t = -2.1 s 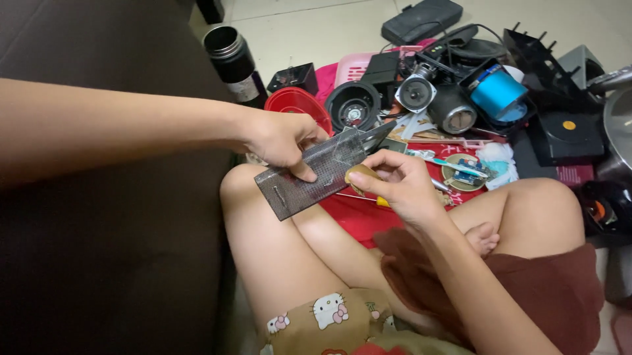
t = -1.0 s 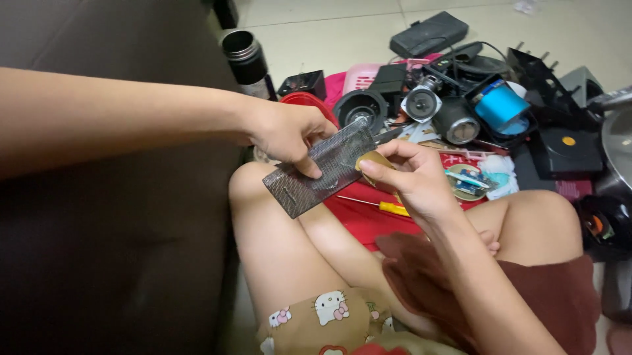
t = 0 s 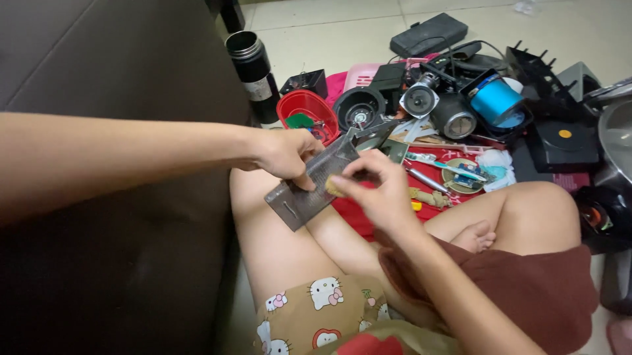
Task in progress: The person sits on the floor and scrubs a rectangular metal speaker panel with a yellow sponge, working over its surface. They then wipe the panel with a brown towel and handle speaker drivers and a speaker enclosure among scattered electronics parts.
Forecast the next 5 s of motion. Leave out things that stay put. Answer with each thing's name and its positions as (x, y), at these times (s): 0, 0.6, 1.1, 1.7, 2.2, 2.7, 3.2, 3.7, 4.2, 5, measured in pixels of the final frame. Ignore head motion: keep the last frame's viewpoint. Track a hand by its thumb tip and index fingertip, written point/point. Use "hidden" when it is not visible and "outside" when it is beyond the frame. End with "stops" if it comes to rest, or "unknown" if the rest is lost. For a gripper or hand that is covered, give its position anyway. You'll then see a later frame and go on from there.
rectangular metal mesh speaker panel: (313, 183) (295, 175) (296, 172) (318, 171) (341, 196) (326, 174) (348, 187) (342, 180) (379, 185) (417, 213)
small yellow sponge: (336, 185) (385, 156) (415, 150) (426, 150) (387, 150) (414, 152) (437, 157) (434, 161) (416, 170) (460, 179)
left hand: (316, 198)/(313, 183) (293, 189)/(299, 177) (297, 185)/(292, 172) (319, 190)/(310, 173) (340, 202)/(341, 193) (320, 183)/(331, 173) (344, 193)/(354, 184) (339, 189)/(343, 180) (379, 185)/(381, 177) (421, 215)/(426, 202)
right hand: (333, 184)/(343, 178) (373, 156)/(384, 150) (402, 146)/(413, 143) (413, 147)/(423, 143) (373, 149)/(388, 146) (402, 152)/(414, 152) (423, 157)/(436, 156) (422, 158)/(432, 158) (410, 167)/(421, 173) (443, 176)/(460, 177)

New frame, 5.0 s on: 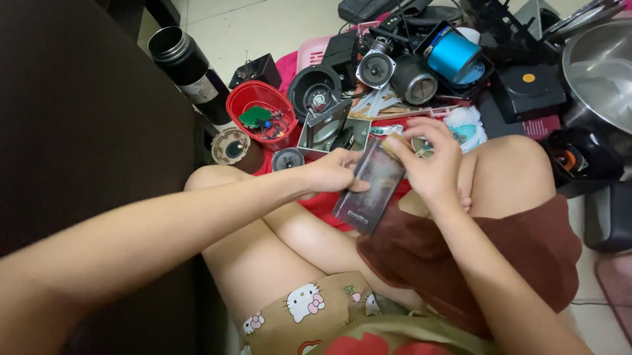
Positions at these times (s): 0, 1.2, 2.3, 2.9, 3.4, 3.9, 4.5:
rectangular metal mesh speaker panel: (370, 185) (356, 175) (342, 204) (434, 189) (424, 220) (367, 195) (342, 188)
small yellow sponge: (396, 146) (372, 204) (374, 174) (360, 140) stops
brown towel: (474, 261) (474, 261) (474, 261) (455, 263) (432, 230) (402, 250) (399, 239)
left hand: (373, 187)/(378, 172) (339, 166)/(346, 164) (316, 175)/(345, 194) (422, 150)/(473, 182) (407, 159)/(428, 176) (381, 157)/(374, 164) (334, 145)/(341, 162)
right hand: (386, 143)/(402, 141) (370, 205)/(379, 197) (387, 180)/(406, 154) (541, 206)/(545, 206) (410, 178)/(417, 154) (393, 222)/(366, 210) (417, 200)/(413, 205)

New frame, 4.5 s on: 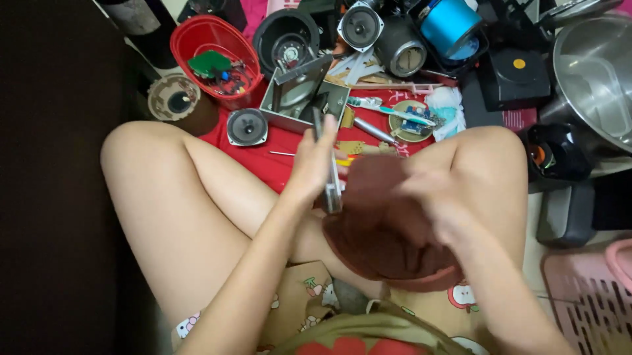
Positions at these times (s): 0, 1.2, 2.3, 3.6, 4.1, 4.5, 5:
rectangular metal mesh speaker panel: (329, 166) (337, 128) (280, 71) (291, 86) (306, 71) (325, 52) (402, 51)
brown towel: (387, 227) (418, 219) (412, 209) (432, 221) stops
open silver speaker enclosure with parts: (304, 102) (304, 102) (304, 102) (306, 103) (314, 98) (331, 93) (419, 98)
left hand: (328, 116)/(331, 136) (322, 116)/(315, 109) (276, 82)/(270, 66) (262, 109)/(274, 97) (275, 96)/(270, 84) (284, 92)/(282, 104) (396, 100)/(359, 94)
right hand: (407, 186)/(402, 190) (452, 169)/(464, 173) (399, 179)/(403, 162) (336, 114)/(345, 127) (343, 122)/(342, 134) (365, 116)/(363, 127) (446, 128)/(441, 139)

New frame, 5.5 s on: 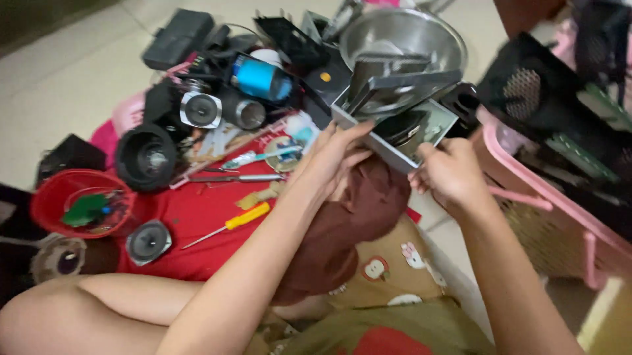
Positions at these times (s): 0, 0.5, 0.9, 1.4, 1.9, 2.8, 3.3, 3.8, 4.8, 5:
rectangular metal mesh speaker panel: (387, 67) (410, 113) (416, 123) (420, 139) (418, 139) (418, 139) (418, 139) hidden hidden hidden
open silver speaker enclosure with parts: (395, 120) (431, 156) (428, 171) (422, 180) (417, 183) stops
long black speaker housing with green strips: (563, 123) (563, 123) (563, 123) (563, 123) (563, 123) (563, 123) (563, 123) (563, 123) (528, 88) (443, 64)
left hand: (380, 111)/(340, 115) (405, 158)/(405, 170) (405, 175)/(398, 181) (403, 180)/(399, 175) (354, 168)/(361, 160) (351, 163)/(361, 159) (343, 169)/(353, 161) (327, 164)/(342, 164) (323, 161)/(335, 162) (317, 157)/(330, 159)
right hand: (424, 151)/(418, 158) (446, 186)/(437, 194) (444, 195)/(441, 205) (426, 202)/(448, 214) (360, 157)/(349, 157) (363, 156)/(357, 156) (349, 164)/(343, 167) (371, 115)/(360, 121) (451, 65)/(436, 69) (352, 98)/(339, 105)

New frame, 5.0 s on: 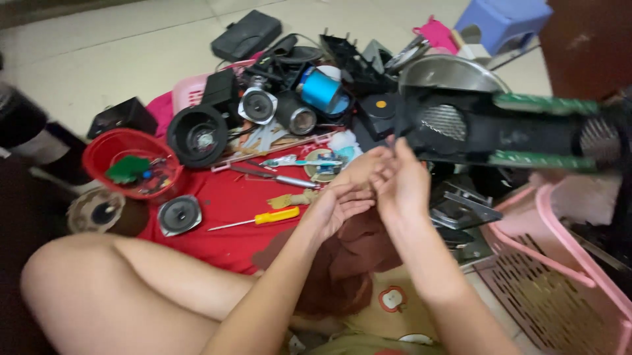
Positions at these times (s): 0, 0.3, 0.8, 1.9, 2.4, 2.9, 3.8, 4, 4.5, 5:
long black speaker housing with green strips: (513, 130) (370, 98) (206, 183) (248, 192) (299, 208) (228, 208) (242, 189) (242, 189) (245, 190) (239, 187)
small square-framed speaker driver: (180, 215) (180, 215) (180, 215) (167, 206) (137, 209) (168, 217) (319, 191) (315, 185) (381, 72) (381, 45)
left hand: (350, 182)/(362, 186) (218, 183)/(255, 181) (198, 225)/(211, 207) (194, 207)/(155, 219) (167, 211)/(117, 219) (190, 227)/(153, 220) (327, 214)/(306, 175) (326, 213)/(303, 159) (269, 178)/(258, 172) (282, 180)/(273, 176)
right hand: (405, 137)/(391, 140) (310, 192)/(309, 195) (294, 233)/(290, 237) (351, 205)/(353, 208) (409, 190)/(406, 190) (305, 160)/(306, 160) (334, 193)/(326, 218) (331, 191)/(325, 210) (388, 83)/(379, 95) (389, 52)/(389, 63)

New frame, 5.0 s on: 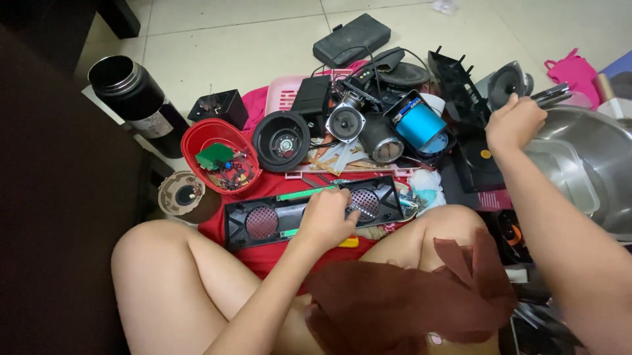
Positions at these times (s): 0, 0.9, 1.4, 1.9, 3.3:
long black speaker housing with green strips: (311, 212) (315, 209) (317, 212) (315, 211) (278, 204)
small square-framed speaker driver: (508, 87) (476, 110) (481, 109) (479, 111) (329, 81)
left hand: (354, 214)/(345, 205) (358, 213)/(349, 206) (353, 206)/(347, 199) (359, 207)/(350, 202) (250, 206)/(250, 205)
right hand: (516, 98)/(511, 110) (482, 121)/(495, 124) (482, 110)/(511, 109) (500, 113)/(501, 123) (345, 82)/(349, 88)

